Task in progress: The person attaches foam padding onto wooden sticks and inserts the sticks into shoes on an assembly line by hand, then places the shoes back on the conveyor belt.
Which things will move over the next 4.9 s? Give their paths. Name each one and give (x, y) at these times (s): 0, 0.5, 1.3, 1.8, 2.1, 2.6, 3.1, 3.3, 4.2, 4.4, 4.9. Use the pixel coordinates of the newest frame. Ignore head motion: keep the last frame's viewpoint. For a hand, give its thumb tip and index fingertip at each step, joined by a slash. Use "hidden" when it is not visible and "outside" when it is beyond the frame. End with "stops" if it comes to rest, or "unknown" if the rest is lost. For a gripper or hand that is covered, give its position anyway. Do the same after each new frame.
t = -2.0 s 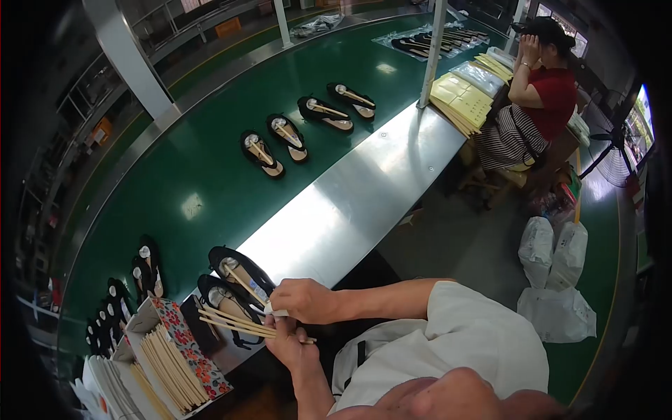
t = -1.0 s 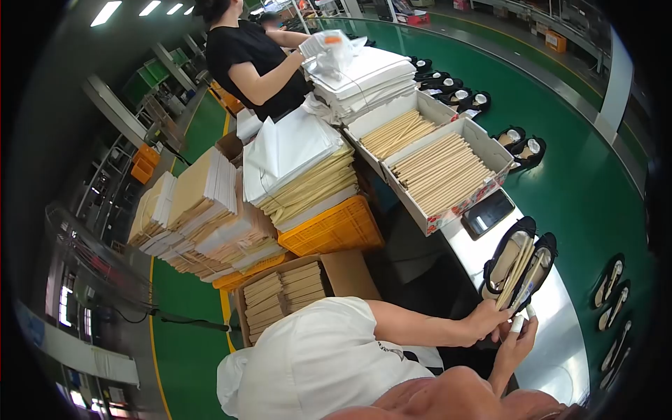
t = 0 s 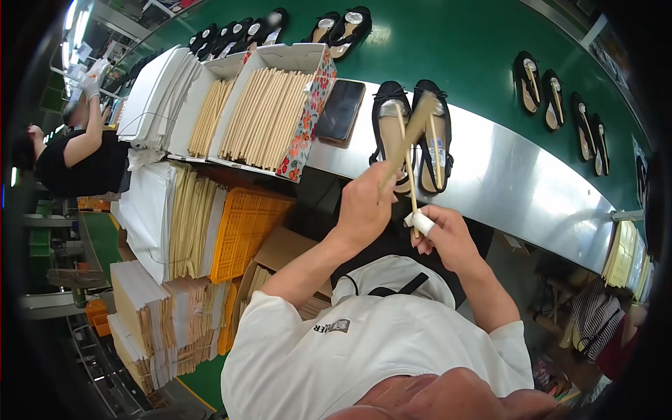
bunch of wooden sticks: (406, 145) (421, 152) (395, 137) (392, 131) (396, 130) (349, 154) (350, 157) (349, 159) (350, 176) (347, 176) (343, 167)
wooden stick: (407, 160) (403, 154) (398, 152) (399, 147) (400, 146) (402, 145) (403, 140) (403, 139) (395, 141) stops
left hand: (393, 177)/(396, 169) (397, 182)/(399, 170) (402, 178)/(400, 175) (404, 177)/(399, 181) (403, 172)/(399, 179) (387, 181)/(394, 183) (399, 182)/(395, 176) (397, 182)/(395, 178) (391, 184)/(399, 179) (388, 184)/(396, 182) (384, 184)/(391, 184)
right hand: (415, 220)/(408, 226) (411, 205)/(408, 213) (402, 199)/(397, 205) (400, 203)/(395, 205) (409, 197)/(408, 190) (407, 195)/(409, 178) (410, 187)/(409, 178) (414, 187)/(408, 176) (415, 197)/(408, 185) (432, 153)/(416, 132) (402, 100)/(390, 84)

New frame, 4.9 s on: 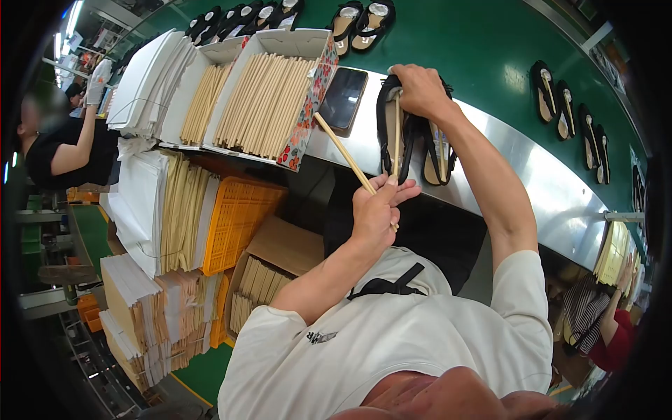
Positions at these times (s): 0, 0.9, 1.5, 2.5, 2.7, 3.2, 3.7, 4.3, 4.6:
black slingback shoe: (395, 126) (402, 125) (403, 125) (478, 70) (493, 46) stops
black slingback shoe: (438, 136) (436, 126) (436, 126) (500, 78) (514, 66) stops
black slingback shoe: (345, 25) (345, 25) (345, 25) (345, 25) (345, 25) (369, 43) (415, 125) stops
black slingback shoe: (373, 24) (373, 24) (373, 24) (373, 24) (373, 24) (399, 37) (453, 126) (450, 138) (450, 138)
bunch of wooden sticks: (348, 157) (355, 151) (354, 150) (365, 135) (365, 128) (355, 123) (387, 154) (266, 68) (257, 65)
wooden stick: (397, 136) (404, 138) (404, 138) (485, 77) (494, 46) stops
left hand: (391, 176)/(396, 177) (391, 174)/(397, 179) (389, 173)/(397, 178) (383, 158)/(395, 160) (382, 149)/(395, 153) (382, 141)/(390, 142) (409, 182)/(418, 188) (296, 108)/(295, 113) (241, 106)/(237, 105)
right hand: (409, 91)/(397, 74) (567, 332)/(546, 308) (583, 311)/(576, 278) (490, 57)/(488, 52) (422, 25)/(412, 10) (400, 51)/(397, 44) (444, 185)/(438, 166) (484, 162)/(481, 150) (482, 160)/(478, 151)

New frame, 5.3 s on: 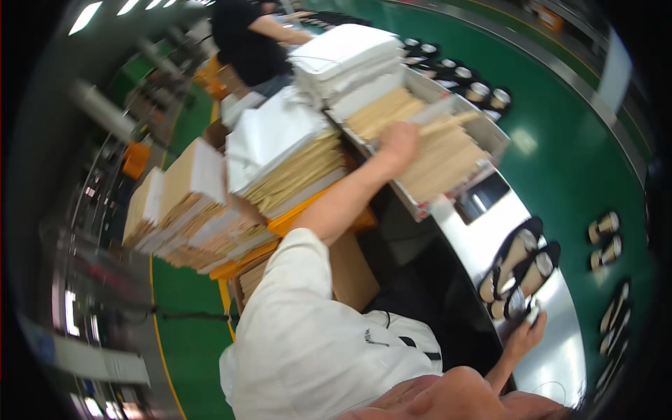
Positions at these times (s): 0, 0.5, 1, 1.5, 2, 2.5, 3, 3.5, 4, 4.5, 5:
bunch of wooden sticks: (443, 125) (488, 174) (519, 268) (541, 323) (543, 318) (543, 307) (543, 286) (554, 290) (546, 299) (494, 290) (508, 270)
wooden stick: hidden (492, 223) (514, 306) (531, 298) (533, 296) (535, 292) (532, 291) (528, 289) (524, 288) (530, 289) (537, 291)
wooden stick: hidden (495, 196) (507, 293) (538, 304) (540, 300) (540, 287) (535, 272) hidden hidden hidden (500, 270)
left hand: (412, 140)/(410, 139) (492, 232)/(489, 236) (506, 304)/(505, 302) (508, 313)/(520, 307) (510, 314)/(521, 306) (513, 316)/(516, 308) (512, 317)/(510, 312) (512, 314)/(514, 309) (507, 317)/(506, 314) (507, 305)/(495, 322) (507, 315)/(508, 314)
right hand: (535, 311)/(535, 304) (516, 331)/(520, 319) (483, 340)/(479, 336) (502, 333)/(493, 335) (503, 332)/(495, 333) (506, 326)/(499, 327) (500, 328)/(495, 327) (503, 331)/(502, 325) (507, 326)/(514, 319) stops

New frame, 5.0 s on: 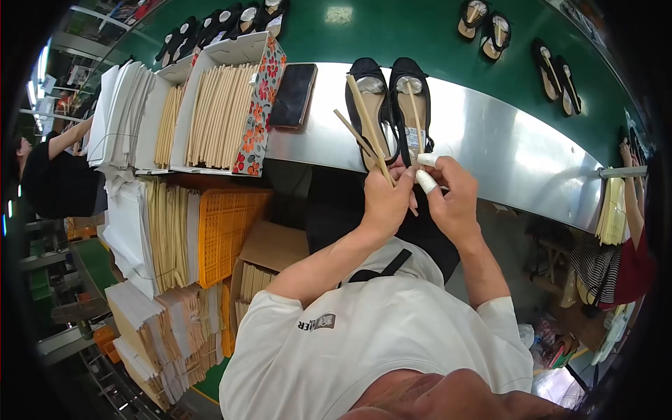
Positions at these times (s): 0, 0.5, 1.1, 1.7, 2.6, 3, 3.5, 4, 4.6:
bunch of wooden sticks: (369, 131) (366, 130) (366, 139) (372, 144) (400, 120) (403, 127) (386, 112) (378, 103) (391, 107)
wooden stick: (360, 140) (362, 142) (367, 155) (363, 154) (383, 142) (376, 133) (375, 127) stops
left hand: (412, 168)/(413, 165) (409, 166)/(411, 169) (415, 167)/(419, 169) (403, 181)/(404, 180) (371, 158)/(372, 136) (370, 166)/(376, 147) (374, 157)/(368, 148) (380, 156)/(377, 160) (381, 152)/(371, 162)
right hand: (424, 176)/(423, 161) (428, 173)/(423, 160) (430, 168)/(433, 149) (434, 188)/(432, 175) (394, 201)/(386, 206) (388, 181)/(381, 189) (383, 177)/(379, 184) (382, 183)/(377, 186) (386, 180)/(379, 177)

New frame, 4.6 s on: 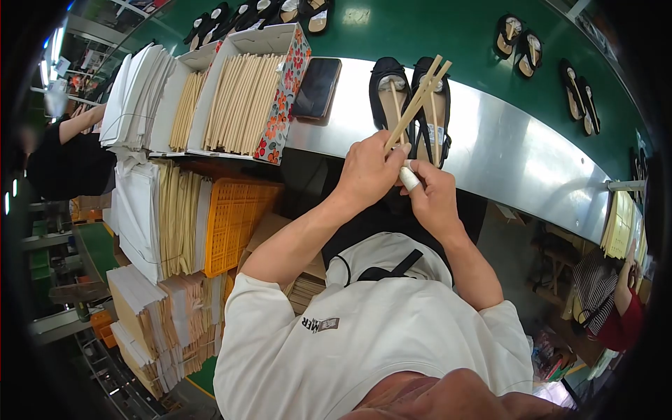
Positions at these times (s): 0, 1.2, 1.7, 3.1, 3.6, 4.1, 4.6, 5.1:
black slingback shoe: (391, 105) (392, 108) (391, 106) (392, 111) (444, 67) (467, 38) stops
black slingback shoe: (432, 111) (432, 111) (432, 111) (432, 101) (470, 70) (502, 52) stops
black slingback shoe: (290, 9) (290, 9) (290, 9) (290, 9) (290, 9) (290, 9) (316, 17) (383, 88)
black slingback shoe: (318, 15) (318, 15) (318, 15) (318, 15) (318, 15) (318, 15) outside (423, 74)
bunch of wooden sticks: (416, 104) (352, 132) (356, 137) (359, 132) (355, 103) (367, 100) (352, 100) (345, 124)
wooden stick: (434, 124) (434, 124) (434, 124) (431, 95) (476, 71) (504, 57) stops
wooden stick: (398, 119) (403, 113) (397, 116) (396, 122) (455, 74) (471, 41) stops
left hand: (404, 146)/(393, 156) (403, 160)/(404, 158) (396, 162)/(398, 160) (401, 160)/(405, 165) (373, 130)/(384, 131) (372, 120)/(376, 115) (369, 119)/(374, 113) (376, 147)/(385, 155)
right hand: (407, 175)/(400, 171) (422, 159)/(416, 148) (419, 167)/(407, 153) (425, 129)/(414, 116) (469, 57)/(465, 56) (347, 14)/(329, 4) (355, 26)/(355, 23) (415, 135)/(414, 127)

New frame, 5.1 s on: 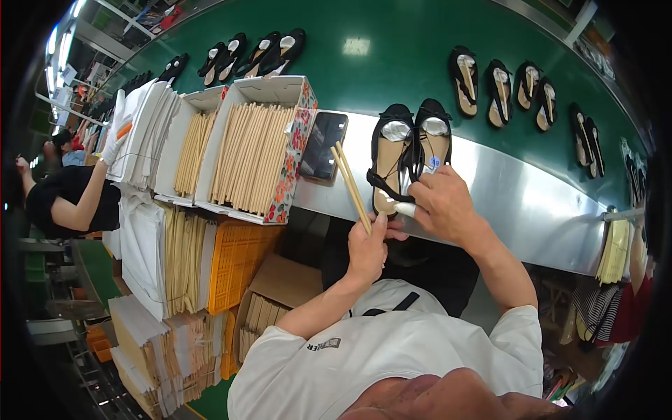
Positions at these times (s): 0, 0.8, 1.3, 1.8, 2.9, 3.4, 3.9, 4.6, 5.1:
black slingback shoe: (432, 147) (432, 172) (432, 172) (432, 172) (432, 172) (432, 166) stops
bunch of wooden sticks: (352, 189) (256, 192) (265, 188) (298, 198) (431, 208) (467, 201) (460, 192) (444, 173) (448, 183)
wooden stick: hidden hidden hidden hidden (446, 206) (442, 206) (439, 200) (437, 190) (441, 192)
left hand: (382, 213)/(389, 219) (291, 218)/(307, 213) (283, 190)/(304, 188) (317, 209)/(347, 207) (432, 229)/(438, 219) (431, 229)/(436, 211) (434, 225)/(436, 211) (442, 222)/(430, 207) (439, 219)/(436, 217)
right hand: (419, 204)/(419, 198) (479, 194)/(476, 179) (476, 195)/(471, 182) (480, 205)/(478, 195) (442, 264)/(433, 264) (446, 251)/(438, 257) (442, 243)/(435, 249) (437, 242)/(430, 243) (441, 239)/(438, 236)

